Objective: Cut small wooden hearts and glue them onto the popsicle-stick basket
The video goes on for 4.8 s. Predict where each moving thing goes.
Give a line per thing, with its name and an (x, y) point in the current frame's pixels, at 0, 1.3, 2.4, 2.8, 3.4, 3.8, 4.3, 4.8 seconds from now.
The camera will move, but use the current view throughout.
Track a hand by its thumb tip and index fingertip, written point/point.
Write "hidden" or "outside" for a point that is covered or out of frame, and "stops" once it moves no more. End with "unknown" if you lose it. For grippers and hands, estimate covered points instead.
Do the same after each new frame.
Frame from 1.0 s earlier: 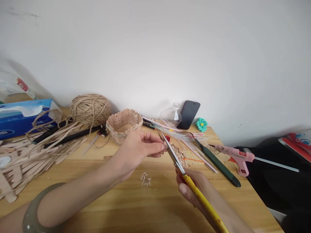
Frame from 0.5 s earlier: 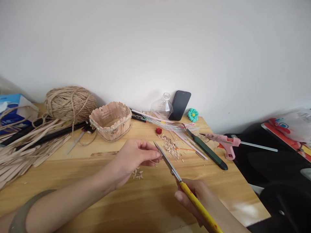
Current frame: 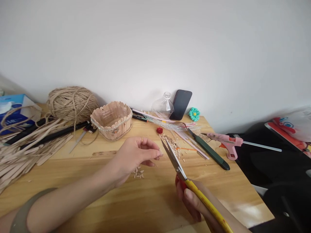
scissors with yellow and red handles: (187, 181) (192, 150) (177, 170) (170, 169) (170, 166) (172, 165) (174, 168) (171, 169)
small wooden piece: (162, 155) (164, 158) (156, 139) (155, 139) (154, 139) (152, 135) (155, 138) (153, 139)
left hand: (163, 152)/(158, 153) (162, 156)/(162, 159) (157, 139)/(156, 142) (155, 138)/(155, 142) (155, 137)/(155, 141) (151, 134)/(151, 134) (147, 143)/(156, 141) (140, 158)/(159, 151)
right hand: (183, 188)/(187, 201) (171, 162)/(175, 157) (170, 184)/(165, 179) (161, 180)/(158, 174) (157, 175)/(166, 179) (161, 177)/(169, 179) (165, 178)/(168, 185) (165, 180)/(165, 187)

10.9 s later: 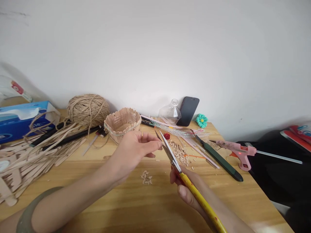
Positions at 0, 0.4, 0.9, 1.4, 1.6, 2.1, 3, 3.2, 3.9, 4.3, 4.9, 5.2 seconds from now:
scissors with yellow and red handles: (181, 173) (182, 173) (180, 174) (180, 174) (181, 174) (179, 176) (190, 176) (194, 171) (184, 161) (187, 157) (194, 154) (195, 155)
small wooden piece: (162, 144) (163, 145) (162, 144) (161, 144) (162, 144) (162, 146) (164, 151) (158, 160) (138, 172) stops
left hand: (163, 143)/(162, 147) (164, 144)/(163, 147) (162, 143)/(162, 147) (161, 143)/(161, 147) (162, 143)/(163, 146) (161, 145)/(162, 149) (167, 149)/(166, 152) (157, 158)/(157, 161) (130, 163)/(134, 166) (136, 166)/(139, 168) (152, 155)/(156, 157) (157, 157)/(161, 161)
right hand: (176, 186)/(175, 188) (174, 185)/(180, 193) (168, 182)/(181, 191) (164, 183)/(185, 193) (164, 183)/(184, 191) (163, 185)/(184, 193) (179, 180)/(189, 197) (189, 174)/(196, 196) (181, 165)/(185, 183) (183, 160)/(184, 175) (186, 156)/(194, 176) (185, 158)/(196, 178)

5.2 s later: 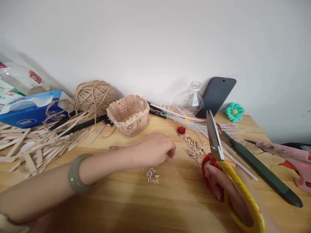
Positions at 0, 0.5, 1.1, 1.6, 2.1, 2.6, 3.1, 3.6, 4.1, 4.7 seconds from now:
scissors with yellow and red handles: (221, 162) (224, 162) (217, 160) (221, 165) (224, 166) (224, 163) (223, 166) (218, 166) (204, 173) (203, 170)
small wooden piece: (171, 159) (182, 151) (194, 163) (197, 168) (197, 159) (197, 167) (197, 165) (193, 160) (183, 128) (183, 130)
left hand: (166, 154)/(171, 159) (178, 148)/(182, 151) (196, 162)/(193, 162) (199, 170)/(196, 166) (195, 157)/(188, 156) (192, 177)/(200, 173) (193, 161)/(195, 165) (192, 159)/(193, 161) (183, 126)/(181, 129) (182, 127)/(180, 132)
right hand: (206, 163)/(220, 193) (205, 164)/(218, 193) (196, 166)/(200, 175) (196, 169)/(204, 177) (200, 172)/(207, 181) (197, 168)/(205, 182) (199, 177)/(206, 185) (196, 175)/(204, 185) (202, 198)/(185, 181) (203, 188)/(187, 184)

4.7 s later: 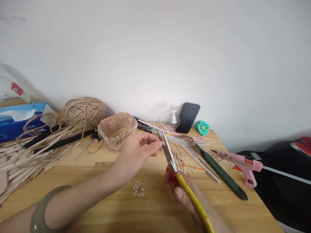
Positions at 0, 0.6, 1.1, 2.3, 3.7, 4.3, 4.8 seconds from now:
scissors with yellow and red handles: (176, 174) (177, 174) (178, 177) (177, 177) (176, 177) (187, 180) (183, 183)
small wooden piece: (163, 144) (163, 144) (163, 145) (163, 144) (161, 145) (166, 151) (127, 183)
left hand: (162, 142)/(161, 146) (163, 143)/(161, 146) (163, 143)/(162, 146) (162, 144)/(163, 147) (162, 143)/(161, 147) (169, 150)/(166, 153) (123, 185)/(125, 187)
right hand: (174, 186)/(166, 189) (172, 190)/(171, 190) (174, 193)/(172, 195) (168, 189)/(175, 197) (161, 186)/(183, 198) (189, 194)/(185, 203) (180, 192)/(176, 202)

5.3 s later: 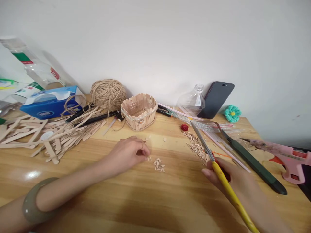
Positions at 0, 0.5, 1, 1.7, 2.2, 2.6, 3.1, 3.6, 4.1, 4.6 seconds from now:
scissors with yellow and red handles: (213, 162) (197, 154) stops
left hand: (146, 156)/(148, 158) (146, 155)/(147, 160) (156, 154)/(155, 159) (151, 156)/(152, 157) (146, 157)/(147, 161) (148, 162)/(147, 163) (147, 160)/(145, 163) (148, 171)/(146, 174) stops
right hand: (199, 168)/(211, 177) (203, 165)/(207, 156) (158, 158)/(158, 170) (168, 167)/(166, 173) (171, 161)/(166, 164) (164, 166)/(160, 167) (163, 164)/(162, 169) (163, 172)/(161, 177) (161, 179)/(159, 185) (155, 176)/(153, 183)

